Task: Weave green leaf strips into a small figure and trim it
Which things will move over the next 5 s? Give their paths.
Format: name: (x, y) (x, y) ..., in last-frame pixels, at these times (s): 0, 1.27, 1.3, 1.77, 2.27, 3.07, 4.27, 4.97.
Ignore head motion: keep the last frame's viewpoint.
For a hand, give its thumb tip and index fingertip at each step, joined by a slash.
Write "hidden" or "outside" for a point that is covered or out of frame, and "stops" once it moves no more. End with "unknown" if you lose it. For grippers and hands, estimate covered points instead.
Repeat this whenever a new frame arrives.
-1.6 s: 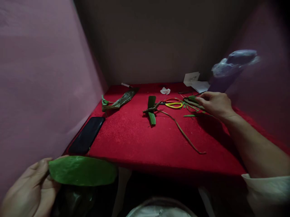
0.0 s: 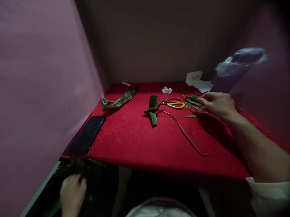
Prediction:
long dark green leaf: hidden (81, 167) (89, 162) (153, 121) (155, 107) (149, 108) (158, 120) (162, 119)
left hand: (85, 174)/(83, 170) (58, 144)/(55, 141) (58, 144)/(55, 141) (130, 84)/(130, 84) (154, 93)/(149, 92) (150, 95)/(148, 96) (153, 92)/(147, 92) (153, 97)/(151, 96)
right hand: (198, 99)/(200, 99) (197, 99)/(198, 99) (196, 98)/(197, 99) (159, 124)/(159, 118) (158, 109)/(163, 109) (171, 89)/(169, 91) (153, 104)/(153, 106) (157, 107)/(159, 113)

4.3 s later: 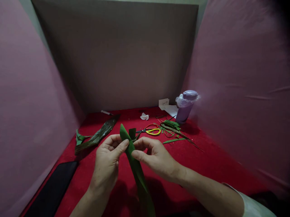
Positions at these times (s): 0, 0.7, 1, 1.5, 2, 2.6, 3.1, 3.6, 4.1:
long dark green leaf: (137, 171) (141, 169) (144, 175) (137, 163) (135, 164) (127, 163) (117, 165) (113, 166) (108, 170)
left hand: (130, 141)/(125, 139) (130, 146)/(129, 142) (128, 149)/(125, 144) (116, 150)/(111, 146) (133, 168)/(133, 150) (135, 163)/(131, 159) (127, 164)/(124, 161) (128, 165)/(124, 163) (126, 167)/(122, 166)
right hand: (132, 151)/(132, 151) (135, 155)/(139, 160) (135, 162)/(137, 159) (142, 164)/(142, 164) (142, 168)/(145, 169) (148, 165)/(149, 166) (149, 174)/(146, 167) (153, 164)/(150, 169) (155, 166)/(155, 167)

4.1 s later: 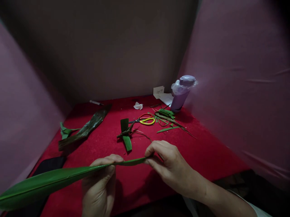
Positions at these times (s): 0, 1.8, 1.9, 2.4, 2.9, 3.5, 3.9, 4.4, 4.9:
long dark green leaf: (93, 169) (97, 178) (97, 175) (93, 177) (91, 176) (122, 163) (128, 173) (130, 177) (136, 191)
right hand: (148, 158)/(148, 160) (162, 164)/(164, 168) (157, 167)/(159, 166) (156, 167)/(157, 171) (163, 163)/(168, 171) (133, 162)/(135, 165) (134, 167)/(135, 172) (140, 174)/(142, 182) (146, 182)/(152, 192)

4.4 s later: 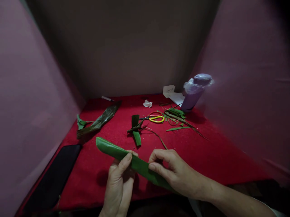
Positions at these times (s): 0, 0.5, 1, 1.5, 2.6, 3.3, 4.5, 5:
long dark green leaf: (141, 168) (148, 181) (152, 184) (154, 182) (153, 175) (148, 162) (114, 154) (105, 154)
left hand: (131, 155)/(129, 154) (118, 152)/(116, 152) (116, 152)/(114, 151) (119, 152)/(114, 154) (116, 152)/(113, 156) (130, 152)/(129, 150) (130, 150)/(125, 149) (125, 148)/(118, 147)
right hand: (151, 166)/(153, 173) (157, 174)/(163, 183) (162, 177)/(169, 186) (166, 177)/(173, 186) (167, 170)/(172, 177) (161, 159)/(164, 165) (168, 153)/(166, 157) (151, 125)/(149, 125)

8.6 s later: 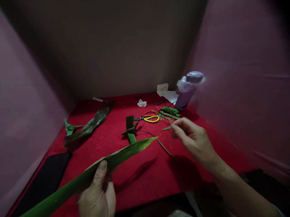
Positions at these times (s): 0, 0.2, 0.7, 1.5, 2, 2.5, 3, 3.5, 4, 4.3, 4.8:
long dark green leaf: (93, 173) (102, 169) (115, 175) (105, 176) (109, 173) (114, 166) (129, 163) (129, 140) (105, 154) (106, 159) (98, 168)
wooden toothpick: (169, 122) (162, 131) (143, 154) (154, 136) (139, 157) (139, 162) (142, 139) (147, 133) (141, 143) (132, 156) (129, 153)
left hand: (105, 160)/(98, 163) (107, 164)/(101, 166) (116, 179)/(112, 181) (118, 163)/(115, 160) (131, 166)/(126, 160) (124, 164)/(124, 160) (136, 151)/(138, 154) (136, 149)/(132, 136) (128, 146)/(122, 143) (129, 150)/(120, 148) (127, 152)/(121, 151)
right hand: (174, 126)/(174, 130) (166, 137)/(164, 141) (151, 159)/(146, 159) (162, 139)/(159, 140) (140, 161)/(139, 166) (141, 167)/(145, 174) (138, 145)/(132, 144) (143, 137)/(145, 144) (146, 144)/(147, 145) (140, 158)/(137, 163) (135, 156)/(132, 162)

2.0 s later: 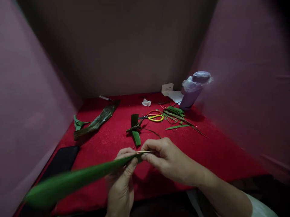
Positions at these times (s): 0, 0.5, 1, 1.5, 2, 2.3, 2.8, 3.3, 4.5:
long dark green leaf: (116, 165) (120, 159) (134, 156) (134, 136) (112, 146) (113, 152) (106, 159) (109, 164) hidden
wooden toothpick: (144, 152) (143, 157) (147, 135) (152, 129) (147, 138) (137, 150) (134, 147) (135, 147) (137, 148)
left hand: (135, 160)/(131, 154) (129, 158)/(129, 154) (141, 146)/(143, 148) (141, 144)/(137, 132) (133, 140)/(127, 138) (134, 144)/(126, 143) (132, 146)/(127, 146) (131, 149)/(129, 146) unknown
right hand: (145, 155)/(143, 161) (145, 162)/(149, 168) (143, 140)/(137, 139) (148, 133)/(150, 140) (152, 139)/(152, 141) (145, 152)/(142, 157) (140, 150)/(137, 156) (140, 152)/(137, 155) (141, 153)/(138, 155)

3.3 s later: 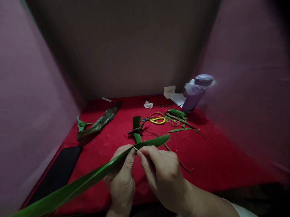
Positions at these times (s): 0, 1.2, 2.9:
long dark green leaf: (111, 166) hidden (120, 158)
wooden toothpick: (137, 149) (140, 150) (171, 114)
right hand: (142, 155)/(139, 157) (143, 156)/(140, 158) (175, 115)/(175, 121)

